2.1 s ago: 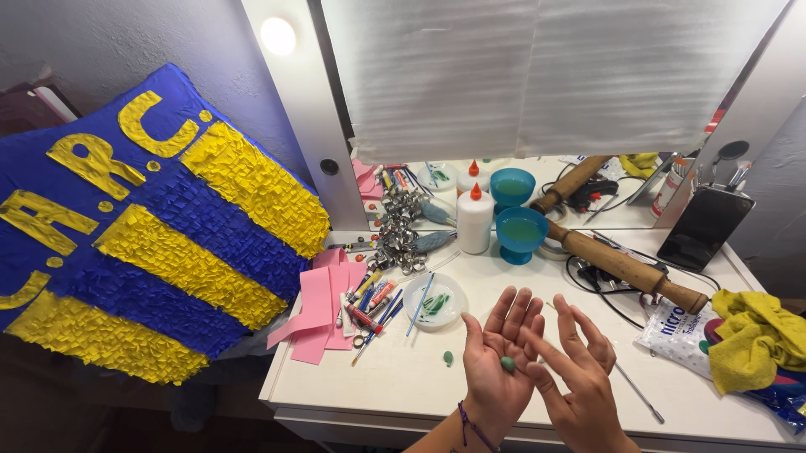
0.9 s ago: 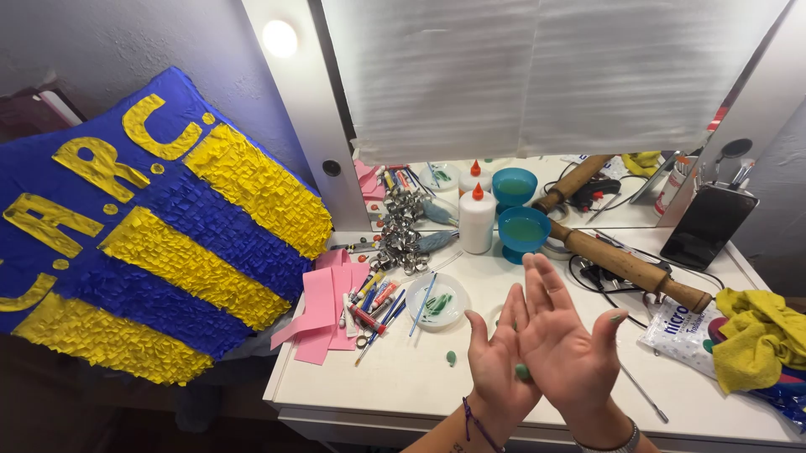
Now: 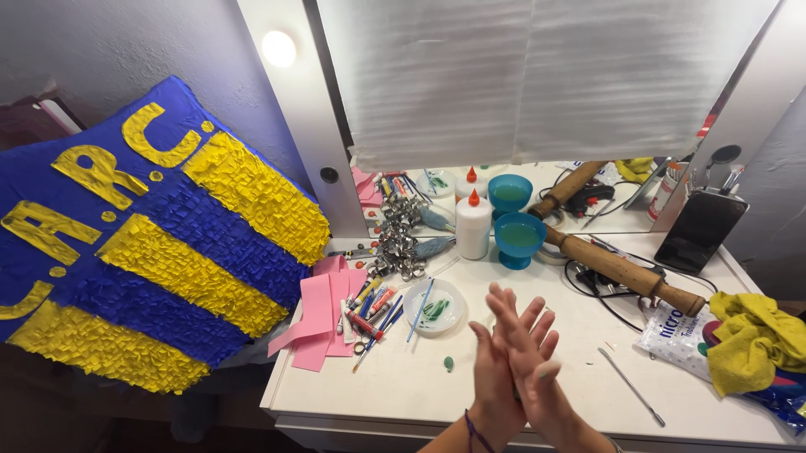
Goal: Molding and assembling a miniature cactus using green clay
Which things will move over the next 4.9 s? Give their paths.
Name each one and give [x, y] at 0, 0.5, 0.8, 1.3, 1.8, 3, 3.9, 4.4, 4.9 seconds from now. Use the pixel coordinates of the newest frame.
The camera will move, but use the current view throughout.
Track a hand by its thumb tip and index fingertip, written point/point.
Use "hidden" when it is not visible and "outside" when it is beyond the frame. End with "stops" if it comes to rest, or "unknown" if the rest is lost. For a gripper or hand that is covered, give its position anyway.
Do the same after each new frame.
small green clay oval: [514, 370] [512, 369] [528, 367] [537, 362] [539, 368] stops
left hand: [469, 325]/[510, 288] [474, 316]/[529, 295] [496, 320]/[541, 312] [535, 363]/[543, 353] [537, 369]/[547, 365] [532, 368]/[542, 365] [534, 365]/[533, 352] [530, 366]/[532, 348] [535, 362]/[538, 358]
right hand: [571, 353]/[502, 289] [522, 375]/[513, 351] [530, 376]/[527, 362] [540, 368]/[535, 346] [537, 381]/[534, 347] [539, 382]/[531, 348] [546, 373]/[545, 353] [547, 370]/[548, 353] [545, 383]/[547, 350]

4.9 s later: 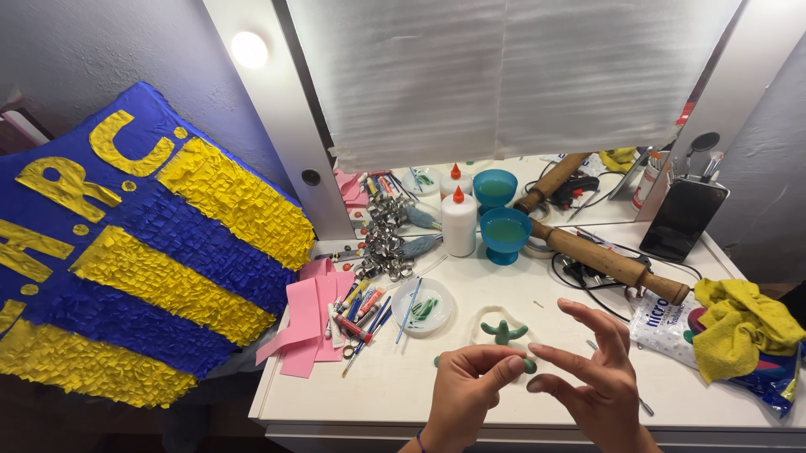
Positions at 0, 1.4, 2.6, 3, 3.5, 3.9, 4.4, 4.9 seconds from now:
small green clay oval: [529, 366] [526, 362] [512, 362] [473, 359] [485, 362] [490, 362] [488, 362] [500, 362]
short toothpick piece: hidden hidden [599, 335] [599, 335] [572, 343] [549, 350] [519, 359] [512, 365]
left hand: [522, 359]/[526, 355] [519, 357]/[525, 350] [511, 363]/[514, 356] [477, 362]/[475, 351] [486, 363]/[487, 360] [489, 363]/[492, 353] [491, 362]/[491, 357] [502, 364]/[500, 358]
right hand: [533, 381]/[533, 348] [528, 375]/[531, 344] [531, 387]/[544, 358] [631, 339]/[634, 325] [600, 333]/[599, 337] [584, 335]/[580, 335] [527, 361]/[522, 359] [521, 369]/[525, 365]

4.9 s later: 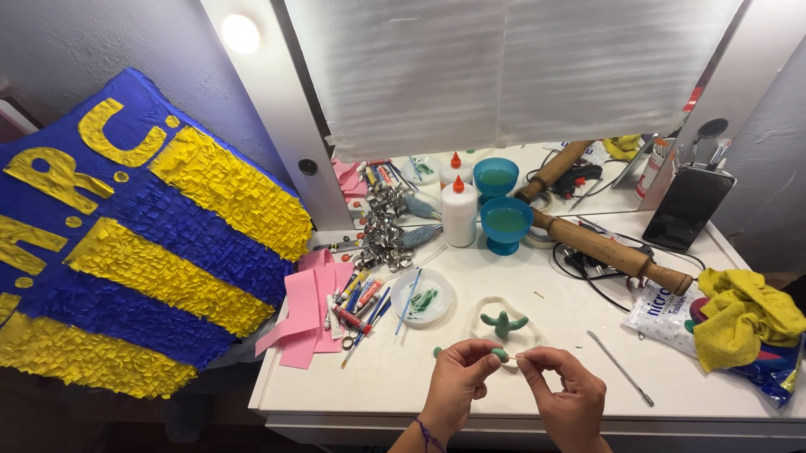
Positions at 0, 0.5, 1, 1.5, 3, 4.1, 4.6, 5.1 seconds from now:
small green clay oval: [500, 355] [503, 354] [504, 358] [502, 358] [511, 357] [505, 338] stops
right hand: [521, 362]/[526, 358] [520, 360]/[527, 357] [521, 360]/[527, 358] [520, 361]/[523, 348] [525, 359]/[523, 364] [540, 340]/[540, 334] [521, 343]/[521, 338] [514, 339]/[516, 337]

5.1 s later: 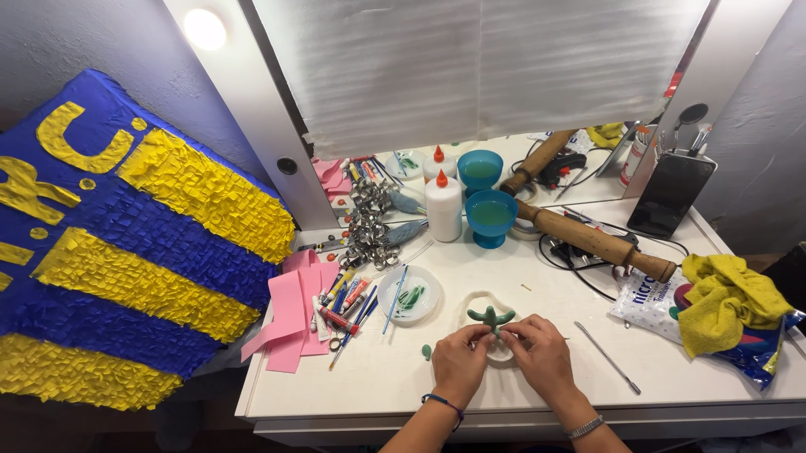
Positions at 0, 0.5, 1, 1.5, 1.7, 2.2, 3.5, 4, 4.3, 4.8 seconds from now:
left hand: [489, 336]/[488, 330] [487, 336]/[484, 330] [488, 336]/[486, 331] [488, 337]/[487, 332] [489, 338]/[487, 334] [489, 338]/[489, 333] [483, 353]/[485, 336] stops
right hand: [501, 333]/[503, 331] [501, 331]/[502, 327] [500, 332]/[501, 330] [500, 333]/[501, 332] [499, 334]/[502, 332] [503, 334]/[504, 328] [510, 346]/[503, 330] stops

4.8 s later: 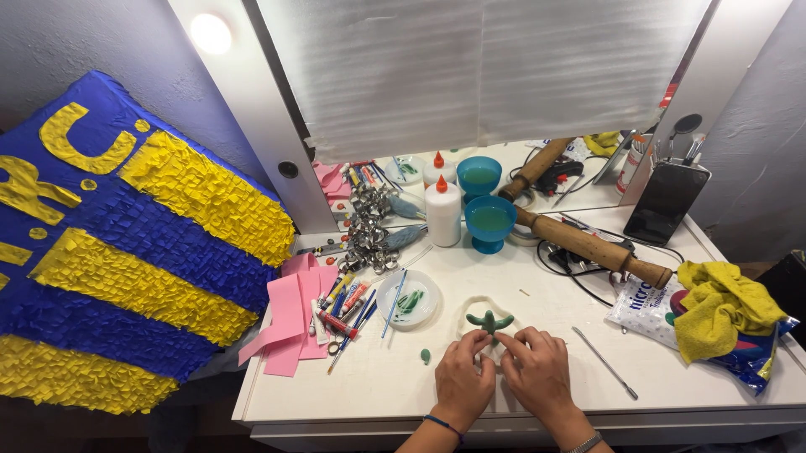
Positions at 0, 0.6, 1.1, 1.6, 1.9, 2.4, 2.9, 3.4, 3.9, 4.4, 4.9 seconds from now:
left hand: [484, 359]/[486, 337] [485, 359]/[488, 335] [486, 359]/[488, 334] [482, 356]/[484, 335] [484, 355]/[486, 333] [485, 356]/[489, 332] [487, 359]/[484, 328] [474, 350]/[471, 331] stops
right hand: [508, 352]/[496, 336] [509, 354]/[498, 336] [507, 353]/[498, 336] [507, 352]/[499, 334] [507, 351]/[496, 333] [508, 352]/[499, 338] [507, 352]/[497, 338] [496, 345]/[501, 338] [491, 346]/[501, 338] [493, 341]/[500, 341] [508, 346]/[509, 339]

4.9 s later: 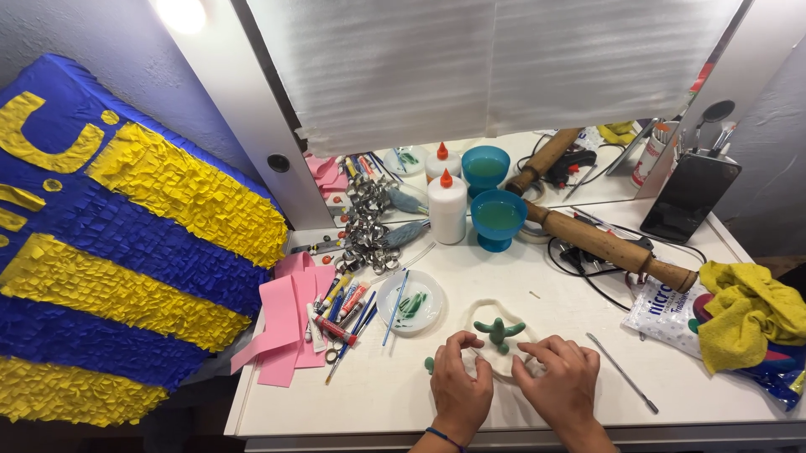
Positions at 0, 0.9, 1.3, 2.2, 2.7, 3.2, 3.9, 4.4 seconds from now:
metal sculpting tool: [622, 372] [622, 372] [622, 372] [622, 372] [622, 372] [622, 372] [614, 388] [637, 395]
left hand: [477, 363]/[475, 342] [487, 367]/[496, 347] [491, 368]/[498, 348] [484, 364]/[486, 349] [492, 352]/[454, 318] [499, 337]/[456, 288] [574, 370]/[564, 339] [585, 357]/[590, 347]
right hand: [517, 356]/[518, 349] [513, 360]/[508, 349] [516, 362]/[510, 348] [518, 358]/[517, 339] [522, 347]/[533, 315] [581, 364]/[598, 342] [610, 380]/[606, 391] [624, 388]/[605, 390]

